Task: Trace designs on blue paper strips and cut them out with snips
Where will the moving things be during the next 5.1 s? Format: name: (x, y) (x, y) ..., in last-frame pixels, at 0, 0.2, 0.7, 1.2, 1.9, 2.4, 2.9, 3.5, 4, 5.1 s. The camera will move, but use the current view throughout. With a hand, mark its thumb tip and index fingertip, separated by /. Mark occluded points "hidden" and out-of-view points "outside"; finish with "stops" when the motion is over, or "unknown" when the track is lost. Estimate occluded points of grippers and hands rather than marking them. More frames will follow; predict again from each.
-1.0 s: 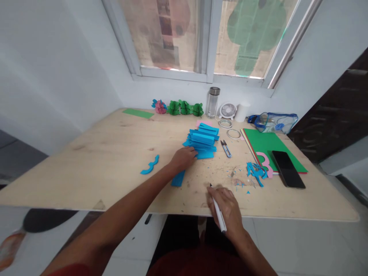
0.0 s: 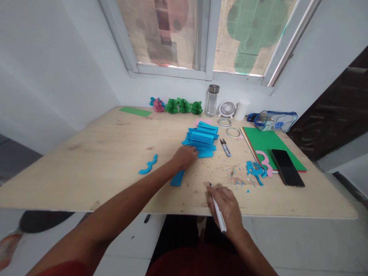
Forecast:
white pen: (218, 211) (218, 211) (218, 211) (218, 212) (218, 211) (218, 210) (218, 211) (227, 203) (225, 189) (220, 154)
folded blue paper strip: hidden hidden hidden hidden hidden hidden (205, 134) (197, 161) (209, 177) (180, 188)
left hand: (193, 156)/(193, 158) (194, 156)/(194, 160) (194, 147)/(194, 148) (199, 138)/(201, 138) (200, 140)/(199, 144) (197, 136)/(200, 135) (196, 137)/(196, 141) (189, 162)/(188, 167) (201, 181)/(198, 188) (178, 170)/(178, 175)
right hand: (212, 197)/(205, 188) (212, 197)/(205, 188) (212, 198)/(206, 190) (212, 197)/(206, 190) (212, 197)/(206, 190) (212, 197)/(205, 190) (212, 197)/(206, 190) (217, 193)/(212, 183) (210, 176)/(211, 185) (209, 148)/(215, 158)

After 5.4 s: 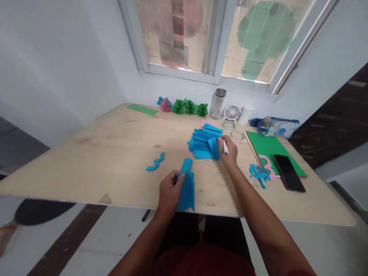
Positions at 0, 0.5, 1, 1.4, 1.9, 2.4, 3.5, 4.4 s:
white pen: (225, 146) (212, 204) (219, 202) (220, 205) (224, 196) (226, 193) (223, 192) (223, 199)
wavy blue paper template: (156, 163) (156, 163) (156, 163) (156, 163) (156, 163) (157, 159) (204, 177) (204, 185)
folded blue paper strip: (186, 191) (194, 182) (203, 188) (199, 192) (202, 188) (205, 184) (208, 174) (205, 188)
left hand: (187, 173)/(186, 179) (192, 169)/(192, 172) (200, 183)/(197, 173) (196, 183)/(192, 190) (175, 176)/(174, 169) (149, 170)/(151, 175) (202, 191)/(205, 192) (201, 180)/(200, 175)
right hand: (219, 138)/(218, 139) (199, 193)/(199, 181) (203, 188)/(199, 188) (204, 191)/(199, 193) (204, 188)/(204, 193) (207, 184)/(206, 190) (208, 180)/(206, 185) (214, 186)/(211, 180)

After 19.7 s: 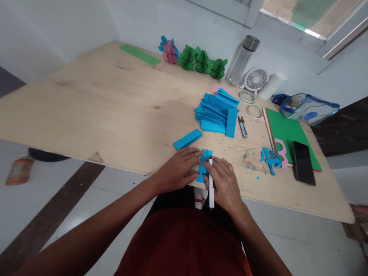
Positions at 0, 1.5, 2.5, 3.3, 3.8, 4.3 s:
left hand: (197, 174)/(206, 159) (196, 174)/(201, 168) (196, 172)/(201, 167) (197, 173)/(200, 168) (197, 173)/(204, 163) (197, 173)/(205, 161)

